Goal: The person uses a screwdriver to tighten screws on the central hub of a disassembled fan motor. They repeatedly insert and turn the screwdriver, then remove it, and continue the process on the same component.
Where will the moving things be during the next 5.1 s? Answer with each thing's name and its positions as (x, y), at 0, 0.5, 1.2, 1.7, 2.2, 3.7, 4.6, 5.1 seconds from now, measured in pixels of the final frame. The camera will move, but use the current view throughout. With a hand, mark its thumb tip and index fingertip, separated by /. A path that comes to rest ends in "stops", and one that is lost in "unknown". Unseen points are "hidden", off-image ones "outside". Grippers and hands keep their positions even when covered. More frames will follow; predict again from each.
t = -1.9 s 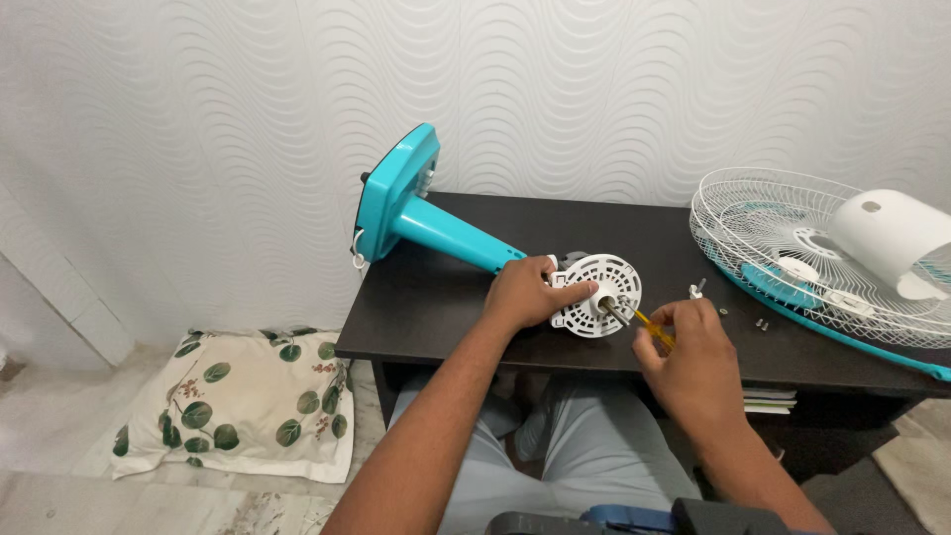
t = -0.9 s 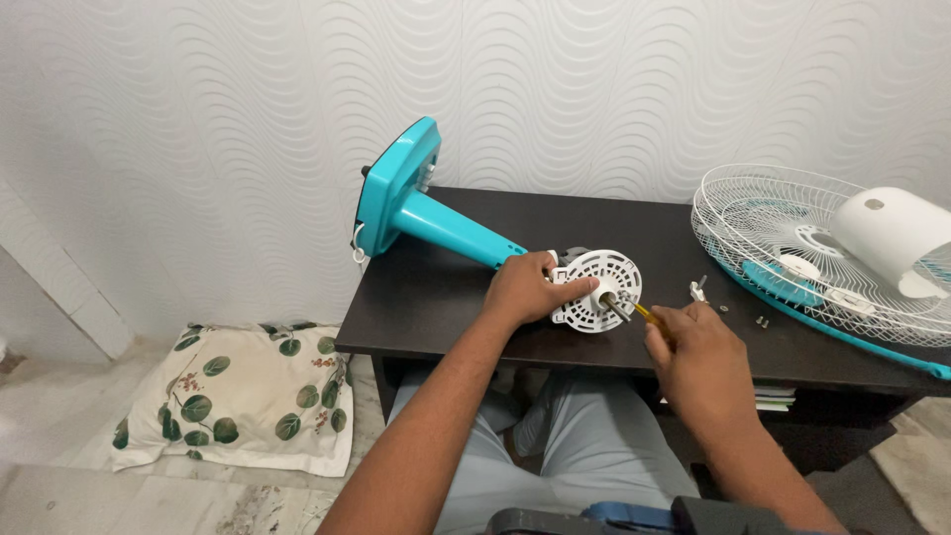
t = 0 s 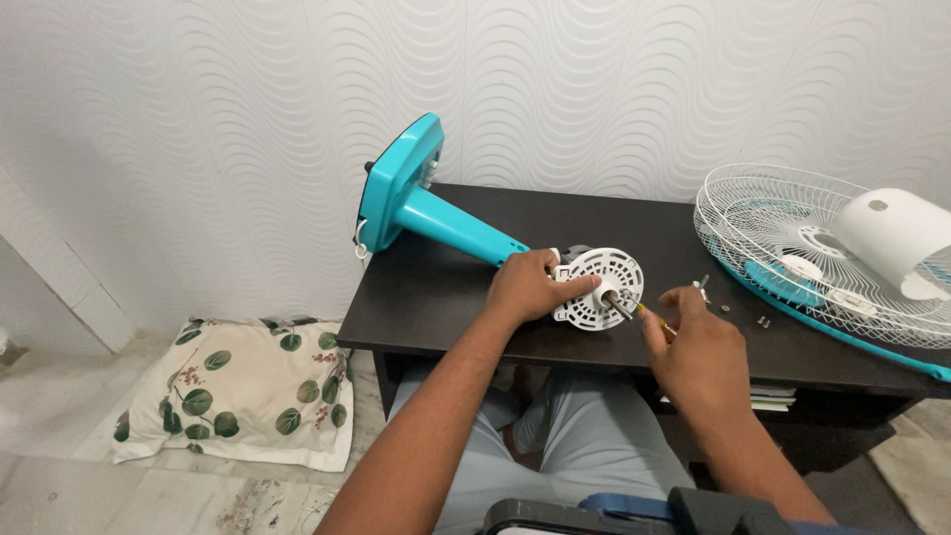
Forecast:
yellow-handled screwdriver: (660, 322) (646, 306) (651, 309) (654, 315) (655, 318) (656, 317) (660, 321) (659, 325)
left hand: (599, 284)/(554, 286) (599, 285)/(554, 287) (599, 287)/(558, 284) (601, 286)/(555, 287) (600, 287)/(555, 287) (586, 276)/(555, 286) (571, 316)/(559, 282) (577, 316)/(559, 280)

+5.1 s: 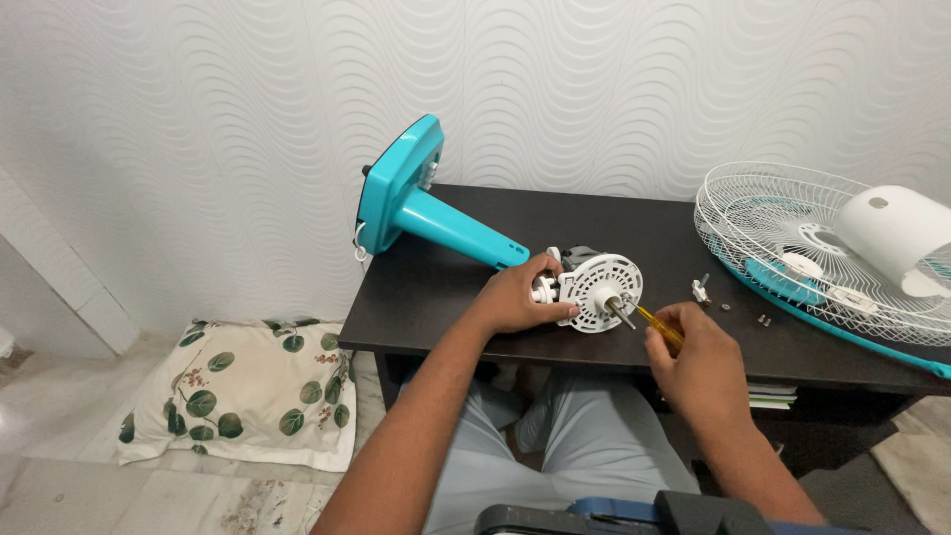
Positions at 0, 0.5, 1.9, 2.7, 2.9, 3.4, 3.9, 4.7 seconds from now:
yellow-handled screwdriver: (657, 324) (654, 325) (643, 318) (643, 318) (639, 316) (635, 311) stops
left hand: (574, 316)/(556, 281) (572, 321)/(554, 279) (565, 282)/(555, 285) (572, 306)/(548, 287) stops
right hand: (649, 331)/(665, 318) (645, 334)/(661, 321) (644, 328)/(657, 325) (645, 333)/(654, 315) (641, 331)/(647, 312) (644, 320)/(639, 318) stops

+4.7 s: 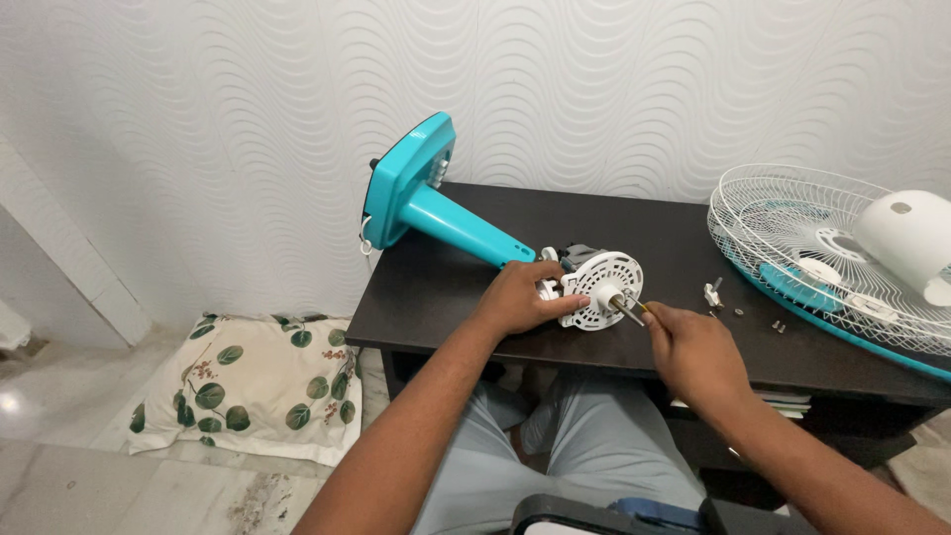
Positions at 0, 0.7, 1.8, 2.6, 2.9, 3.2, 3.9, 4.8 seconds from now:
yellow-handled screwdriver: (642, 308) (641, 305) (686, 307) (645, 299) (647, 295) (667, 289) (670, 308) (670, 308)
left hand: (586, 304)/(562, 291) (586, 303)/(561, 290) (574, 295)/(561, 285) (561, 271)/(555, 279) (565, 274)/(559, 280) stops
right hand: (649, 319)/(648, 312) (652, 333)/(654, 308) (669, 308)/(664, 318) (620, 297)/(622, 284) (634, 295)/(634, 286) (680, 307)/(662, 299) (700, 305)/(704, 306) (781, 330)/(796, 331)

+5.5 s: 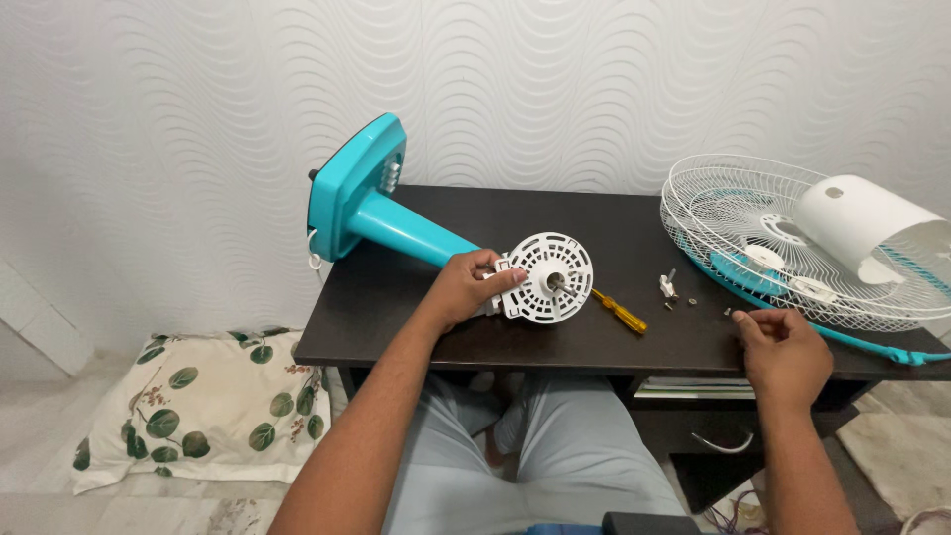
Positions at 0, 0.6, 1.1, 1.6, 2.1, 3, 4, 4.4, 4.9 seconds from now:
right hand: (741, 315)/(755, 322) (609, 321)/(611, 303) (534, 280)/(536, 267) (535, 291)/(536, 278) (528, 298)/(534, 282) (528, 295)/(538, 279) (526, 298)/(535, 283) (525, 291)/(529, 279) (537, 308)/(537, 292)

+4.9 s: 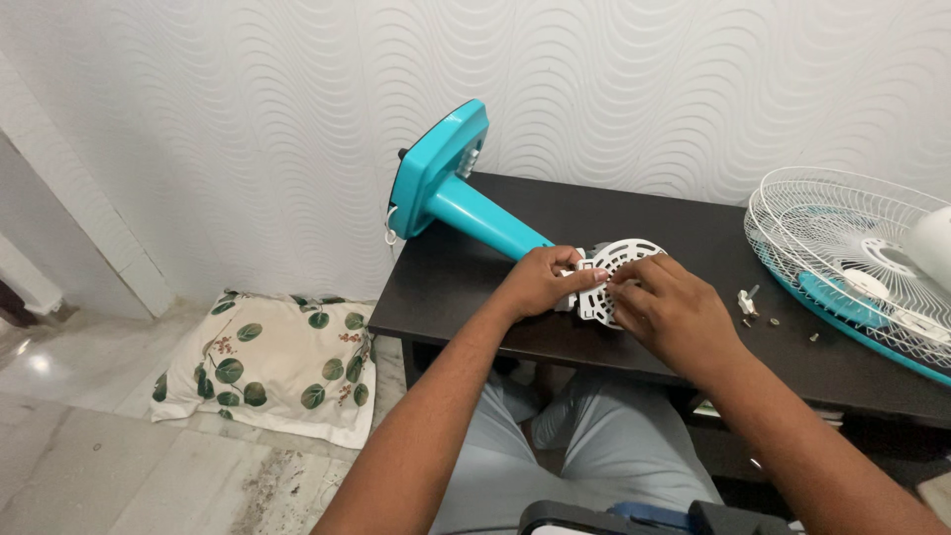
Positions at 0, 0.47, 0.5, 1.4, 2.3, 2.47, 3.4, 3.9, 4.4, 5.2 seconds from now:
right hand: (616, 307)/(618, 291) (613, 297)/(619, 282) (613, 297)/(619, 283) (617, 294)/(625, 283) (616, 302)/(623, 289) (618, 300)/(623, 287) (613, 298)/(622, 286) (615, 302)/(621, 289) (635, 308)/(643, 288) (694, 332)/(705, 326)

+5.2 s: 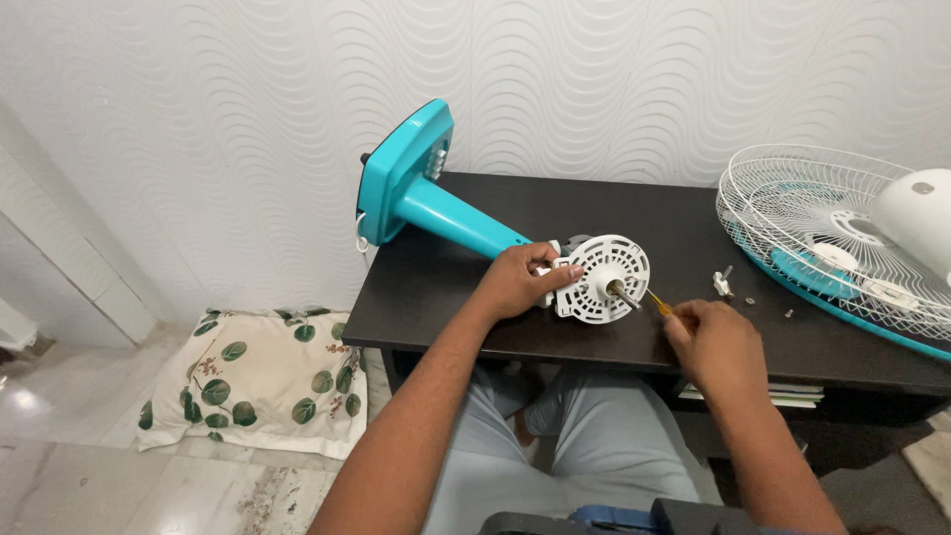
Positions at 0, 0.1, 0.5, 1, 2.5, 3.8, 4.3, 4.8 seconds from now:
yellow-handled screwdriver: (663, 309) (688, 309) (647, 330) (632, 322) (629, 323) (638, 323) stops
right hand: (673, 320)/(684, 312) (697, 319)/(707, 315) (656, 349)/(666, 331) (619, 326)/(634, 315) (618, 330)/(638, 325) (673, 326)/(673, 336) (653, 351)/(667, 334) (643, 347)/(664, 332)

